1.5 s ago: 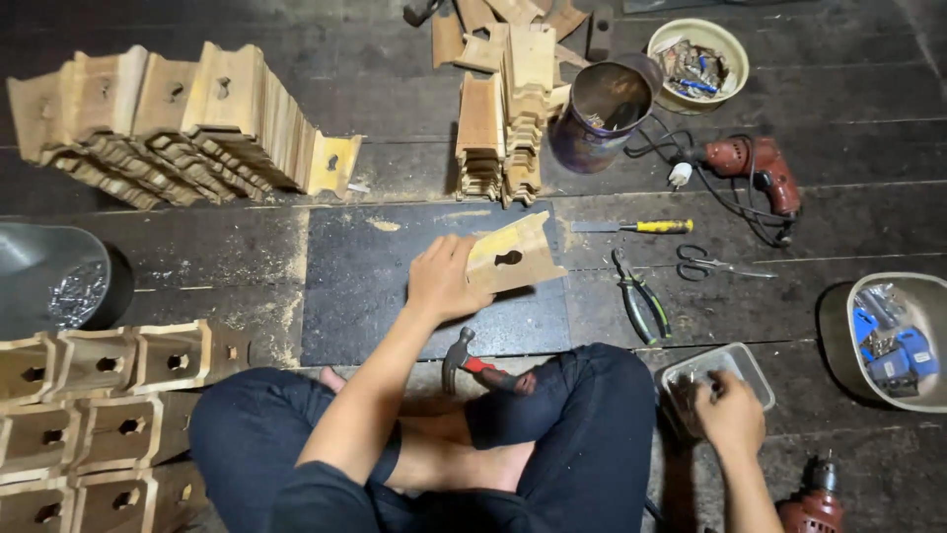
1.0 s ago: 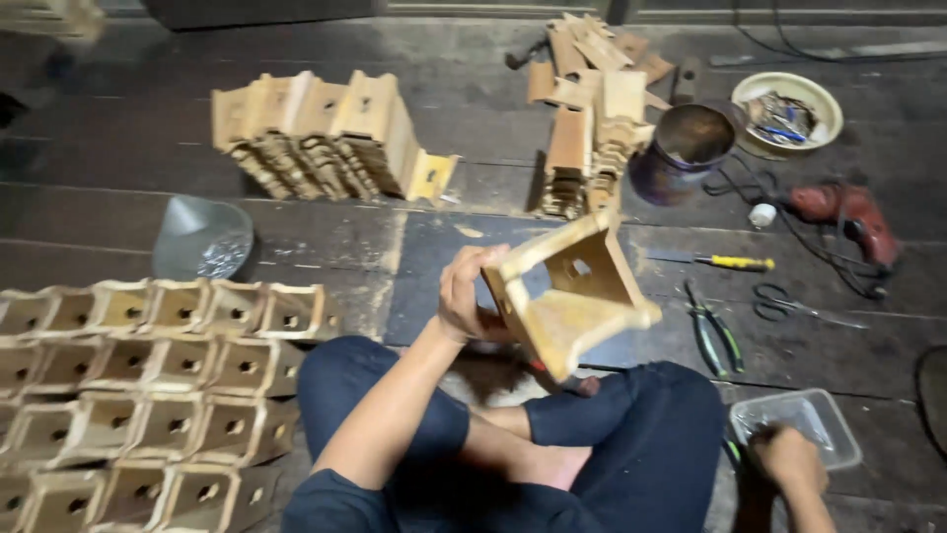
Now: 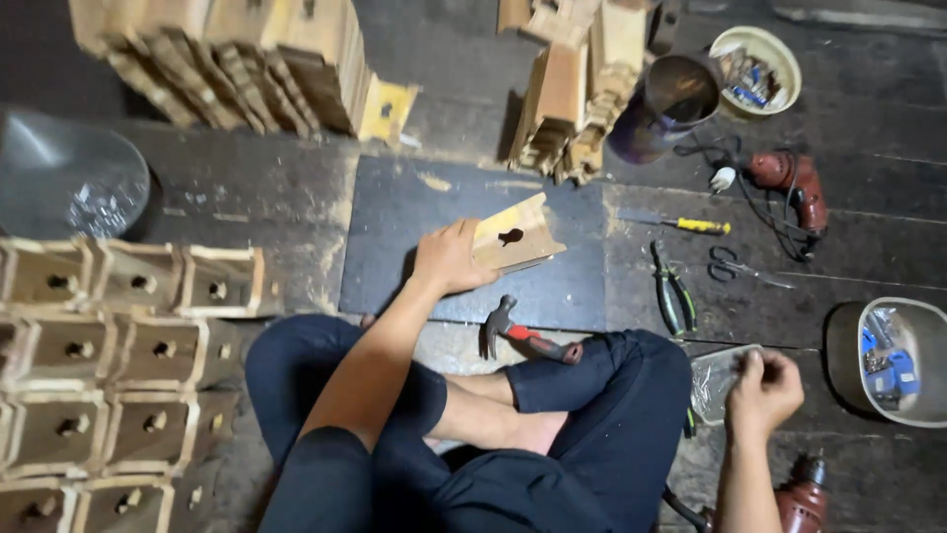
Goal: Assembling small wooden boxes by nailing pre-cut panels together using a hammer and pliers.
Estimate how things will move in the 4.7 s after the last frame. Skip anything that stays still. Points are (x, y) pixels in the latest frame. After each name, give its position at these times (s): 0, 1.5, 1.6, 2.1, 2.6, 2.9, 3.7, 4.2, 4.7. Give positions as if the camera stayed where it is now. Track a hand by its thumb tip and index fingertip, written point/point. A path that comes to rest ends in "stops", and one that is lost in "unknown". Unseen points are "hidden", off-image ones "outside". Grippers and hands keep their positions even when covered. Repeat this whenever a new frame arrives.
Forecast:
right hand: (758, 354)/(758, 358) (526, 270)/(527, 271) (524, 269)/(525, 269) (525, 270)/(526, 271) (526, 270)/(527, 271) (523, 272)/(523, 272) (541, 258)/(537, 262) (538, 278)/(546, 269) (545, 278)/(546, 272)

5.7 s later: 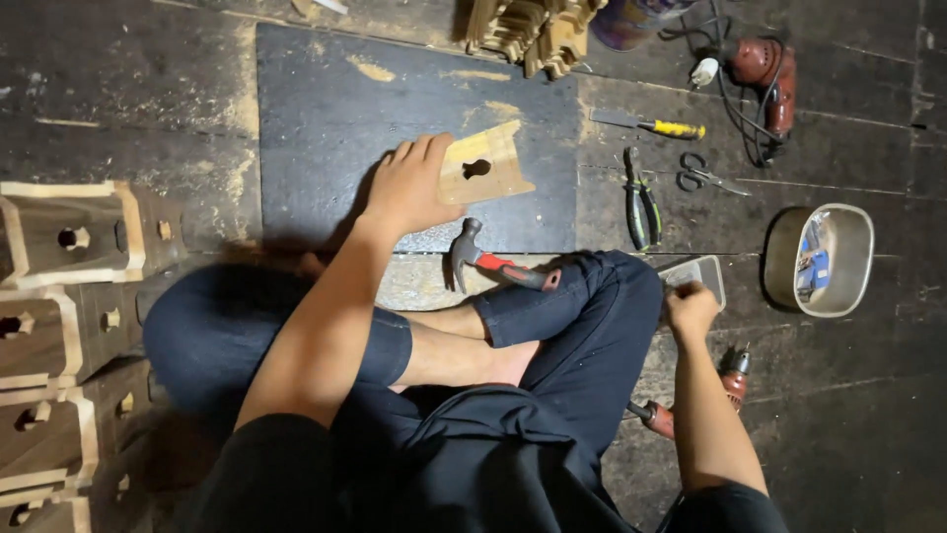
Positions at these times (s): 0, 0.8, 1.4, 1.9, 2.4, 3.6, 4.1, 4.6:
claw hammer with red and black handle: (493, 264) (493, 264) (493, 264) (493, 264) (493, 264) (522, 229) (546, 225) (560, 229)
left hand: (462, 212)/(449, 141) (463, 209)/(451, 137) (457, 207)/(453, 137) (456, 209)/(454, 139) (457, 203)/(453, 137) (470, 202)/(475, 205) (466, 198)/(482, 191) (466, 206)/(483, 178)
right hand: (673, 291)/(676, 288) (508, 195)/(502, 177) (493, 192)/(492, 178) (496, 194)/(491, 177) (487, 193)/(480, 189) (513, 255)/(522, 229) (542, 256)/(542, 259) (544, 261)/(543, 261)

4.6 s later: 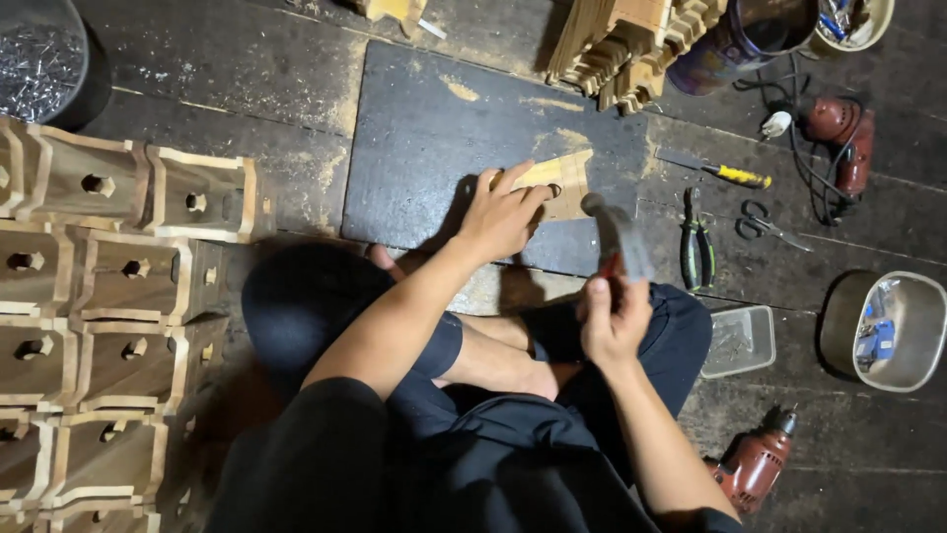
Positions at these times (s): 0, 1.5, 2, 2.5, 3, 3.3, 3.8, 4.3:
four-sided wooden box with keyhole cutouts: (552, 185) (551, 182) (554, 186) (549, 189) (621, 244) (638, 425) (668, 526) outside
claw hammer with red and black handle: (617, 255) (578, 253) (595, 244) (636, 267) (624, 257) stops
left hand: (527, 223)/(547, 199) (525, 219)/(543, 195) (532, 219)/(547, 202) (528, 233)/(519, 175) (569, 305)/(551, 209) (611, 411)/(615, 338) outside/(650, 528) outside/(557, 507)
right hand: (600, 282)/(598, 282) (583, 269)/(579, 257) (591, 268)/(591, 252) (633, 285)/(646, 267) (623, 313)/(700, 227) (627, 463)/(738, 366) (687, 456)/(639, 431) outside

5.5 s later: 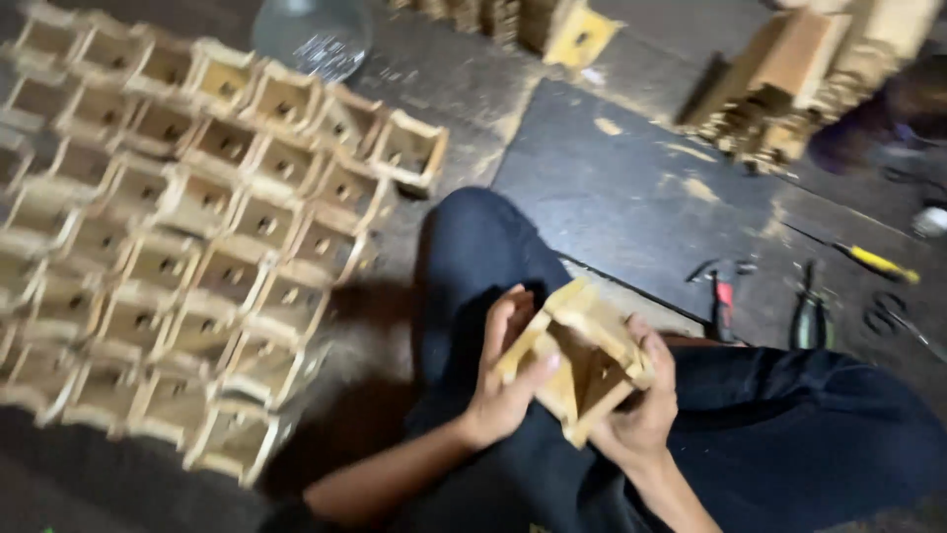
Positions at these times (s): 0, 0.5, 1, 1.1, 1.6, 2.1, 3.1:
four-sided wooden box with keyhole cutouts: (574, 360) (486, 314) (328, 333) (298, 323) (93, 289) outside outside
left hand: (553, 366)/(526, 296) (445, 328)/(426, 304) (292, 345)/(259, 345) (256, 346)/(237, 342) (52, 308)/(27, 324) outside outside

